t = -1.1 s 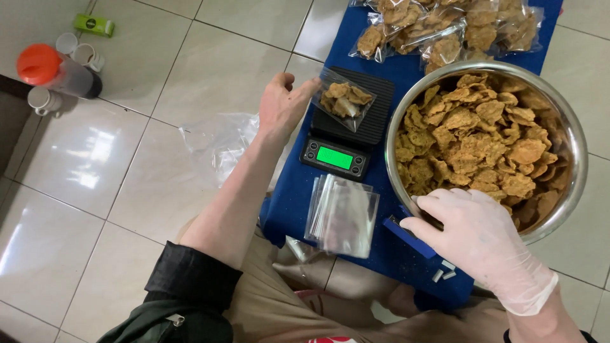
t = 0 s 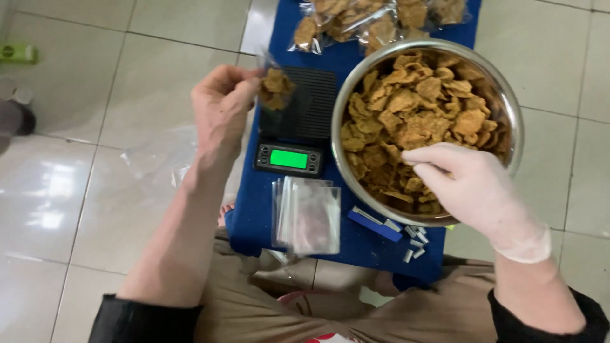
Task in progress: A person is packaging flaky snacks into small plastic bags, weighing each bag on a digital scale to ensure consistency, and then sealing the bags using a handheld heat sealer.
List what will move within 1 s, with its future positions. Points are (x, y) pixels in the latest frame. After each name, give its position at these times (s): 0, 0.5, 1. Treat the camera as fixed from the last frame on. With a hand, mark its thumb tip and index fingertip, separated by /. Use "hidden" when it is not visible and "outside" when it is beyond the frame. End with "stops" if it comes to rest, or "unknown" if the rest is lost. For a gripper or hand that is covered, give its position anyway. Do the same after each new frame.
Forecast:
small clear plastic bag of snacks: (276, 89) (274, 104) (289, 104)
right hand: (421, 166)/(403, 158) (395, 190)/(384, 193) (375, 190)/(367, 188)

